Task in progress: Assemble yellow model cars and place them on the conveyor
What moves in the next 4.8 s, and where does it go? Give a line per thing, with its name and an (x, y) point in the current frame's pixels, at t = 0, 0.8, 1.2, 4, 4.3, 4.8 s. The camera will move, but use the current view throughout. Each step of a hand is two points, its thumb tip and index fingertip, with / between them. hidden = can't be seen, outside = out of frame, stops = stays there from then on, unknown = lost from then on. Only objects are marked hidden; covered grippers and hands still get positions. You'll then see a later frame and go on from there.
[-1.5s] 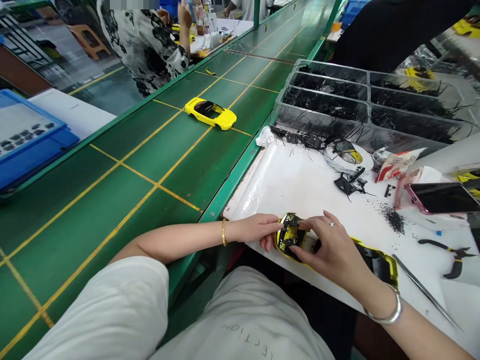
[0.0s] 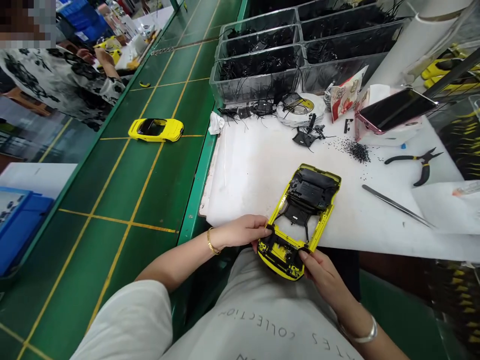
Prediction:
yellow model car shell: (300, 220) (300, 221) (300, 221) (68, 249) stops
yellow model car shell: (156, 129) (156, 129) (156, 129) (279, 211) (294, 229) (289, 222)
left hand: (279, 233)/(272, 237) (279, 232)/(275, 238) (279, 234)/(278, 237) (281, 279)/(282, 211) (296, 173)/(289, 161) (298, 143)/(290, 163)
right hand: (298, 250)/(299, 266) (301, 250)/(305, 266) (303, 247)/(298, 262) (322, 234)/(309, 210) (299, 256)/(296, 222) unknown

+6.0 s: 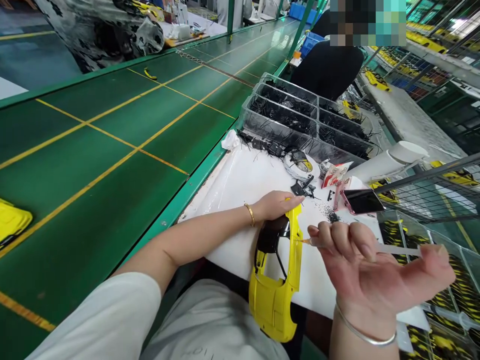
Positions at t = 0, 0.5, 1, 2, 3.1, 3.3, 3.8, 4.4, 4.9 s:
glue syringe: (379, 248) (380, 247) (458, 278) (422, 278) stops
metal tweezers: (352, 277) (352, 277) (352, 277) (383, 277) (377, 271) (386, 277) (335, 247) (327, 248) (328, 248)
left hand: (306, 197)/(289, 209) (306, 197)/(288, 209) (304, 198)/(288, 209) (303, 199)/(287, 209) (302, 199)/(287, 209) (304, 200)/(296, 208) (305, 231)/(301, 233) (296, 244)/(302, 238) (297, 245)/(302, 237)
right hand: (424, 237)/(370, 260) (418, 234)/(368, 252) outside/(436, 272) (362, 260)/(358, 258) (354, 254)/(357, 257) (358, 256)/(361, 258) (318, 245)/(328, 244) (313, 243)/(322, 245) (312, 245)/(321, 246)

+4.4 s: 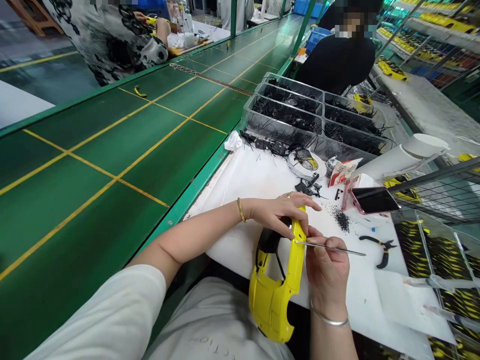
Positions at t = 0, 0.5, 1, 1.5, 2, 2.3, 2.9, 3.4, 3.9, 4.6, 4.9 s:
yellow model car shell: (277, 272) (277, 272) (278, 273) (276, 274) (276, 274) (277, 274) (277, 275) (275, 276) (278, 277) (282, 276) (286, 276)
metal tweezers: (331, 248) (332, 248) (392, 287) (327, 241) (324, 239) (323, 237) (325, 237) (321, 237) (316, 238) (383, 286) (352, 273)
left hand: (297, 244)/(304, 238) (299, 245)/(304, 237) (298, 245)/(302, 235) (301, 232)/(303, 234) (303, 230)/(300, 233) (303, 231)/(298, 233) (304, 231)/(299, 233) (302, 232)/(297, 233) (300, 234)/(298, 234) (300, 242)/(298, 233) (301, 245)/(300, 233)
right hand: (316, 243)/(326, 246) (315, 245)/(325, 246) (351, 264)/(361, 269) (306, 236)/(307, 235) (299, 237)/(305, 236) (298, 236)/(302, 234) (300, 237)/(304, 234) (296, 235)/(301, 234) (295, 235)/(301, 235) (392, 275)/(358, 262) (335, 257)/(340, 261)

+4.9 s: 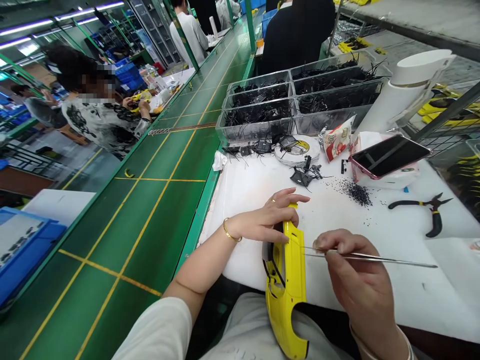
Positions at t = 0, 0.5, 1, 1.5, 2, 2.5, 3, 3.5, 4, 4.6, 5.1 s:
yellow model car shell: (286, 282) (283, 281) (285, 282) (285, 282) (285, 281) (285, 281) (285, 281) (286, 279) (280, 276) (296, 285) (298, 261)
metal tweezers: (371, 258) (399, 270) (372, 271) (348, 259) (350, 260) (348, 261) (353, 255) (375, 245) (393, 259) stops
left hand: (293, 244)/(295, 230) (298, 245)/(292, 231) (294, 232)/(293, 230) (292, 237)/(292, 230) (292, 238)/(293, 231) (292, 238)/(292, 231) (294, 238)/(293, 230) (303, 243)/(296, 230) (267, 174)/(298, 191) (251, 285)/(255, 243) (254, 234)/(259, 225)
right hand: (328, 248)/(336, 251) (380, 251)/(355, 253) (320, 256)/(330, 258) (312, 247)/(319, 253) (308, 248)/(318, 253) (308, 249)/(317, 255) (319, 244)/(330, 247) (368, 251)/(386, 239) (284, 269)/(279, 255) (277, 301)/(286, 260) outside

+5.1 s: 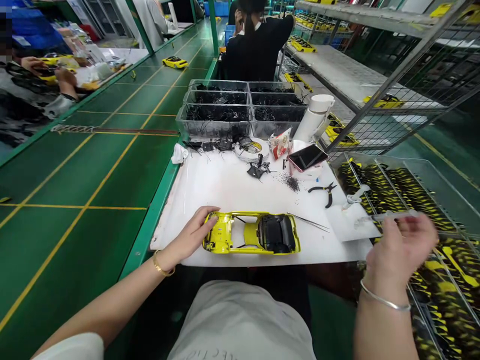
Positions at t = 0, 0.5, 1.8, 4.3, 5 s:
yellow model car shell: (251, 233) (246, 233) (233, 232) (249, 236) (249, 236)
glue syringe: (394, 217) (351, 238) (251, 223) hidden hidden
left hand: (215, 216)/(219, 210) (210, 230)/(216, 209) (211, 237)/(214, 215) (196, 174)/(202, 182) (205, 129)/(205, 134)
right hand: (379, 217)/(406, 212) (356, 228)/(386, 209) (257, 216)/(253, 226) unknown

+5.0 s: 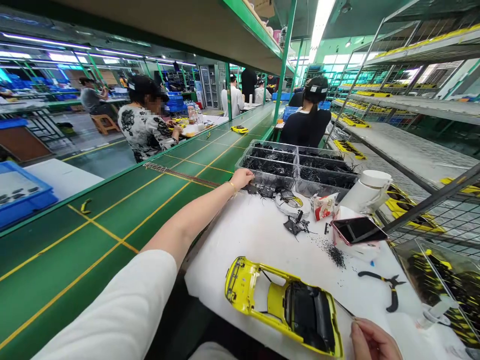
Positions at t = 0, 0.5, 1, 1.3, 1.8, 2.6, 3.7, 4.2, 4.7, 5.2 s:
yellow model car shell: (283, 305) (283, 305) (283, 305) (283, 305) (283, 305) (283, 305) (285, 302) (287, 306) (272, 295) (272, 299)
black plastic roof panel: (251, 188) (289, 274) (298, 310) (293, 321) (304, 331) (290, 355) (278, 301) (277, 305) (276, 296) (277, 300)
left hand: (255, 178)/(254, 182) (298, 242)/(291, 243) outside/(280, 301) (284, 350)/(274, 332) (276, 355)/(294, 359) (267, 357)/(275, 355) (270, 309)/(263, 310) (273, 316)/(279, 318) (250, 343)/(284, 327) (249, 341)/(281, 321)

